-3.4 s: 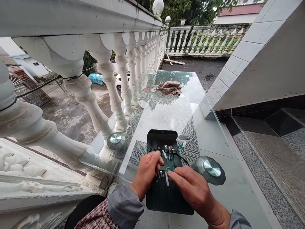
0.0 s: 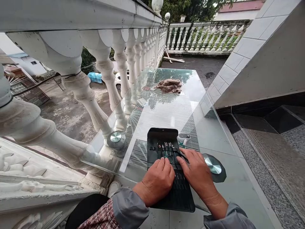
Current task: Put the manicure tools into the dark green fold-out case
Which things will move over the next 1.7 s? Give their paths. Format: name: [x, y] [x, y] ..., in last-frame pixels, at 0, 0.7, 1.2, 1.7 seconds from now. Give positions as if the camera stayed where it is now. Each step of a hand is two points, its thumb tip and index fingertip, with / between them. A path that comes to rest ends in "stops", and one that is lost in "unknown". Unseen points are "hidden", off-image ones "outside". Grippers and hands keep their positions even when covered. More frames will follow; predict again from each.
right hand: [179, 157]/[179, 149] [173, 153]/[171, 142] [172, 149]/[165, 141] [190, 143]/[183, 138]

